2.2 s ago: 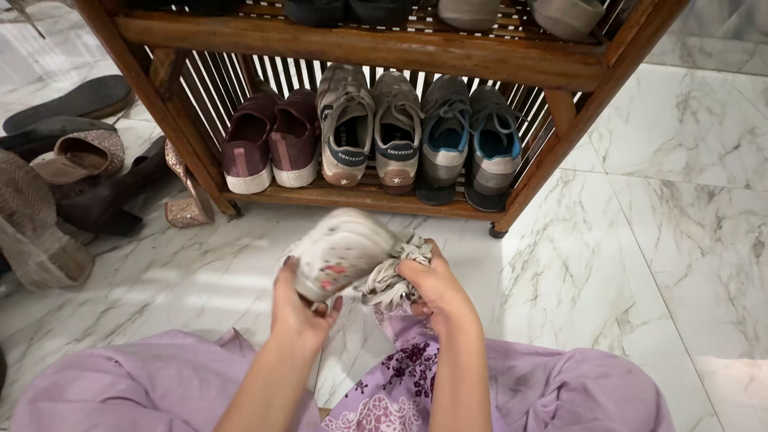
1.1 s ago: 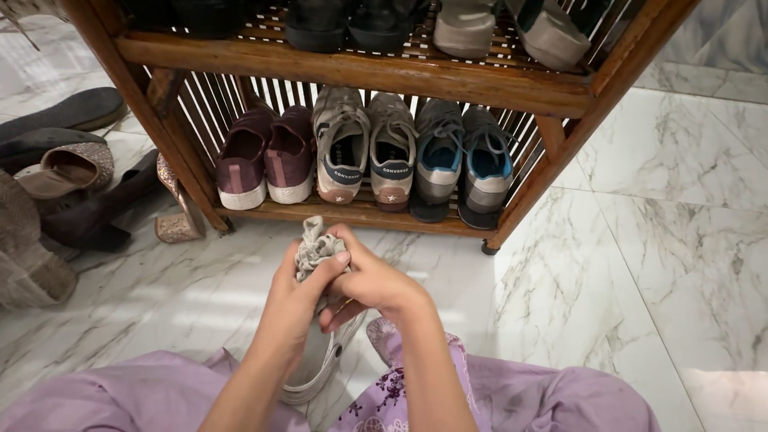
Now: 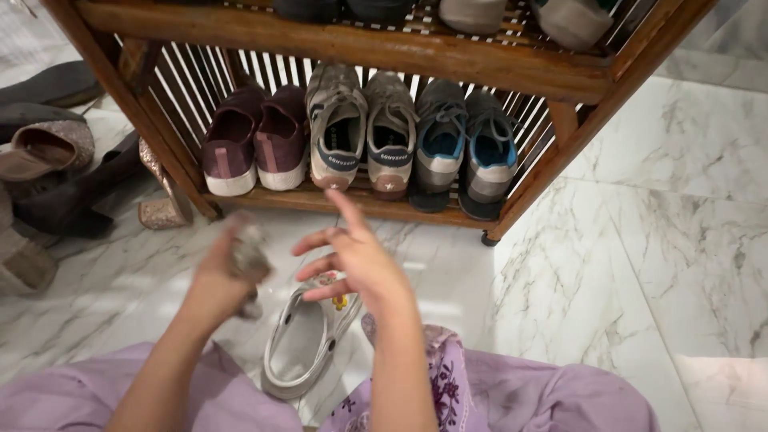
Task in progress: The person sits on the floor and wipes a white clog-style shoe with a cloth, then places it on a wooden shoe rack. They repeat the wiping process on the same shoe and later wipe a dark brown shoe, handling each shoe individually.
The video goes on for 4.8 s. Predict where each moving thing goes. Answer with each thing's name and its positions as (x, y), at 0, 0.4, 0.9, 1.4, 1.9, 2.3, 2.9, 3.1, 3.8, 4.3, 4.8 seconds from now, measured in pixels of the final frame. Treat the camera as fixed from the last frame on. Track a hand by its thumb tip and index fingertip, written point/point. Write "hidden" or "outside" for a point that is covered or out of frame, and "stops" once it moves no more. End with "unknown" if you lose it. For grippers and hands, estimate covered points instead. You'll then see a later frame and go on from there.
white clog with charms: (308, 330) (308, 330) (328, 317) (348, 310) (353, 302) (350, 300) (353, 291) (346, 286) (342, 289) (332, 290) (303, 308)
crumpled grey cloth: (248, 258) (302, 359) (277, 288) (331, 272) (334, 291) (325, 301) (306, 273) (304, 251) (288, 255) (283, 267) (377, 260)
left hand: (268, 274)/(249, 227) (305, 321)/(296, 322) (294, 285)/(273, 256) (339, 286)/(334, 265) (344, 302)/(327, 282) (344, 298)/(323, 278) (314, 272)/(296, 248) (309, 255)/(300, 241) (293, 264)/(282, 252) (291, 275)/(287, 258) (377, 271)/(372, 252)
right hand: (337, 228)/(336, 194) (323, 305)/(328, 268) (347, 337)/(355, 297) (363, 318)/(372, 291) (318, 348)/(340, 298) (332, 346)/(335, 326) (336, 343)/(353, 292) (342, 342)/(344, 296) (343, 338)/(346, 299) (349, 341)/(339, 300) (336, 365)/(330, 349)

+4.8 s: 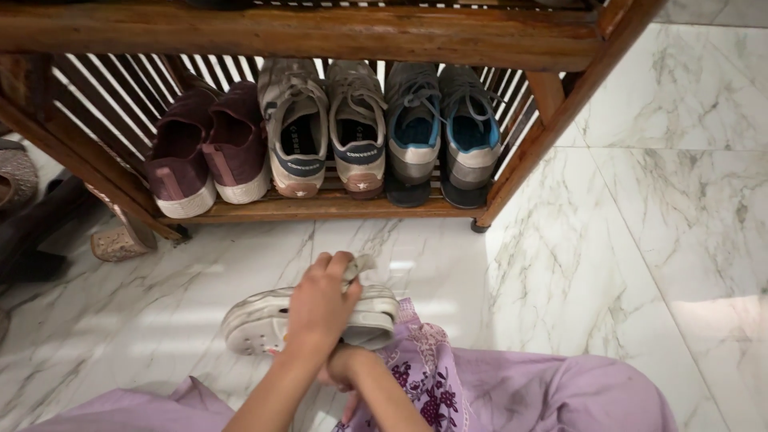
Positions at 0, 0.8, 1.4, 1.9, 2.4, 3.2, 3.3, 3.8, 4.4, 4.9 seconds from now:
white clog with charms: (286, 320) (261, 339) (259, 362) (261, 367) (256, 369) (255, 374) (255, 371) (254, 371) (246, 366) (247, 361)
crumpled grey cloth: (354, 269) (336, 277) (238, 276) (272, 313) (268, 300) (266, 312) (265, 308) (268, 303) (264, 260) (265, 266)
left hand: (355, 281)/(347, 260) (337, 286)/(332, 265) (242, 283)/(229, 267) (259, 315)/(276, 302) (259, 305)/(270, 289) (259, 316)/(267, 306) (258, 324)/(271, 314) (258, 315)/(268, 301) (258, 267)/(249, 244) (263, 273)/(266, 262)
right hand: (324, 380)/(318, 362) (317, 358)/(297, 341) (286, 344)/(278, 344) (291, 360)/(282, 326) (282, 352)/(284, 332) (282, 355)/(276, 328) (280, 357)/(275, 323) (280, 351)/(272, 329) (274, 366)/(276, 324) (271, 356)/(270, 331)

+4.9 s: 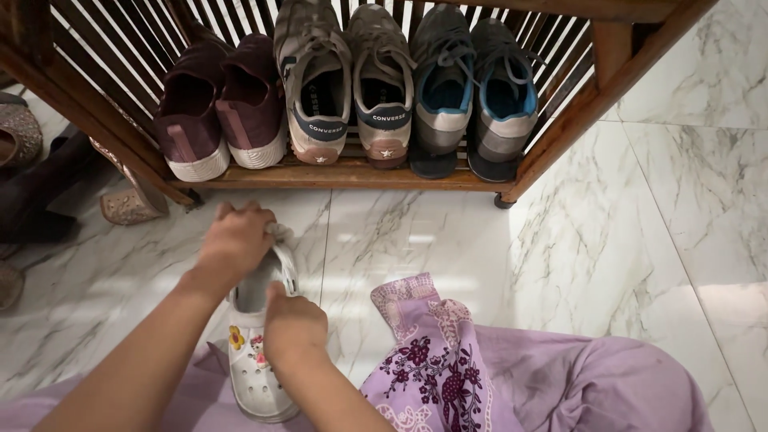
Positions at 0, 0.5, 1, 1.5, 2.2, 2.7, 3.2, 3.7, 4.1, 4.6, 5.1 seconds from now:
white clog with charms: (257, 326) (252, 320) (252, 319) (249, 319) (249, 313) (291, 303) (270, 292) (269, 295) (267, 284) (268, 293) (274, 302)
crumpled grey cloth: (275, 232) (259, 231) (260, 236) (239, 233) hidden hidden (219, 252) (243, 262) (198, 248) (226, 252) (230, 270)
left hand: (273, 238)/(275, 227) (255, 238)/(266, 223) (254, 242)/(263, 233) (233, 247)/(245, 230) (262, 271)/(259, 251) (290, 270)/(312, 245) (220, 267)/(209, 240) (232, 272)/(233, 247) (197, 261)/(193, 238) (220, 280)/(227, 242) (238, 278)/(226, 266)
right hand: (281, 322)/(280, 297) (280, 322)/(280, 296) (278, 327)/(277, 303) (273, 349)/(279, 307) (274, 335)/(257, 314) (320, 236)/(331, 191) (286, 306)/(292, 264) (303, 310)/(299, 264) (308, 310)/(307, 265) (306, 317)/(307, 269) (311, 320)/(309, 273)

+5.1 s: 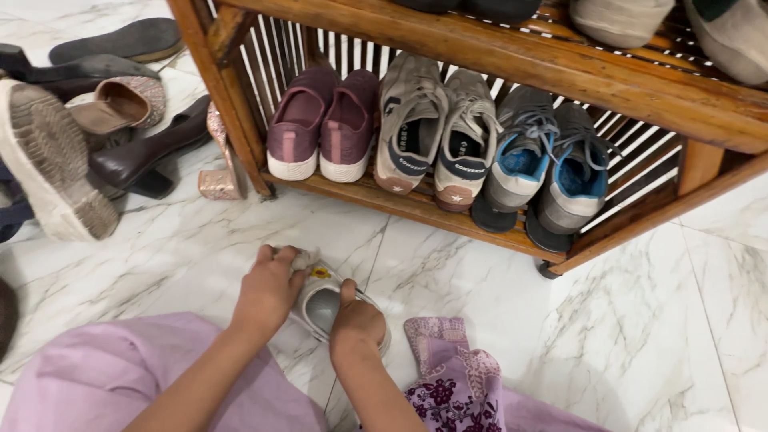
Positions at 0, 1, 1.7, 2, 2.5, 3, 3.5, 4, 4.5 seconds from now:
white clog with charms: (320, 300) (310, 300) (312, 305) (302, 326) (285, 348) (315, 337) (361, 281) (361, 281) (372, 282)
crumpled grey cloth: (299, 262) (258, 265) (265, 266) (288, 261) (319, 312) (305, 291) (317, 260) (330, 241) (349, 235)
left hand: (304, 270)/(296, 256) (254, 278)/(246, 258) (268, 277)/(262, 256) (283, 276)/(282, 251) (308, 316)/(317, 298) (299, 317)/(299, 283) (338, 314)/(331, 272) (329, 259)/(324, 232) (349, 252)/(358, 233)
right hand: (348, 326)/(356, 282) (355, 325)/(357, 292) (351, 334)/(354, 290) (327, 360)/(337, 303) (309, 381)/(325, 321) (331, 321)/(329, 300) (342, 328)/(336, 302) (339, 323)/(342, 311) (342, 317)/(347, 303)

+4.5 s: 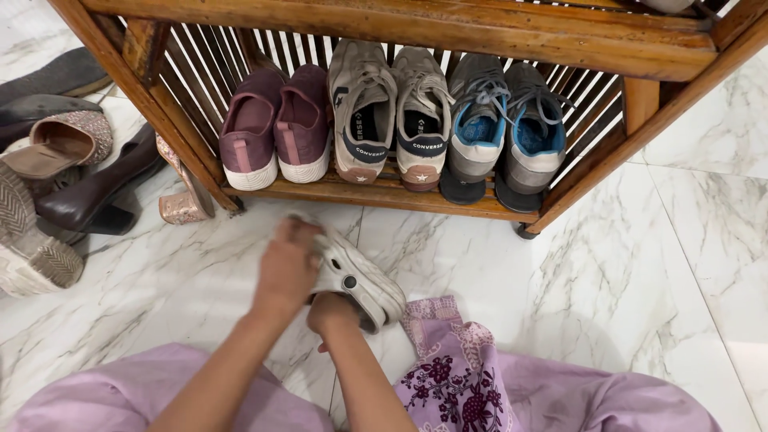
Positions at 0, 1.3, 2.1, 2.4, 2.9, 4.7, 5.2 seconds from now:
white clog with charms: (346, 276) hidden (310, 226) (294, 272) (279, 260) hidden hidden
crumpled grey cloth: (305, 234) (358, 226) (363, 231) (337, 222) (368, 223) (401, 255) (360, 281)
left hand: (307, 252)/(314, 230) (325, 231)/(347, 205) (331, 261)/(330, 250) (284, 290)/(281, 285) (255, 246)/(265, 249) unknown
right hand: (319, 318)/(324, 302) (343, 231)/(354, 154) (365, 224)/(375, 185) (340, 220)/(352, 181) (368, 210)/(384, 177) (402, 233)/(406, 208) (359, 265)/(363, 233)

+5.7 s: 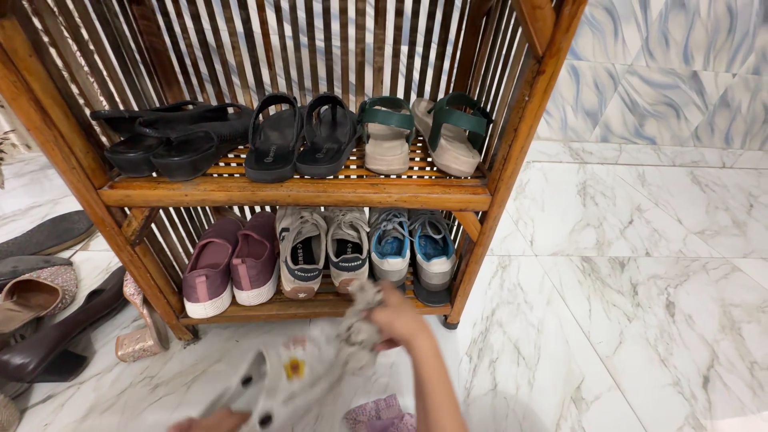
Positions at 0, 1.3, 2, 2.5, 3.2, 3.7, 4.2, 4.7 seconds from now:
white clog with charms: hidden (450, 49) (484, 66) (494, 68) (491, 53) (491, 53) (496, 57) (480, 77)
crumpled grey cloth: (361, 322) (413, 178) (397, 218) (383, 216) (377, 224) (374, 219) stops
right hand: (367, 320)/(376, 280) (425, 176)/(455, 158) (407, 218)/(425, 162) (389, 225)/(417, 175) (388, 243)/(410, 177) (391, 237)/(408, 178) (387, 236)/(408, 179) (385, 232)/(411, 179)

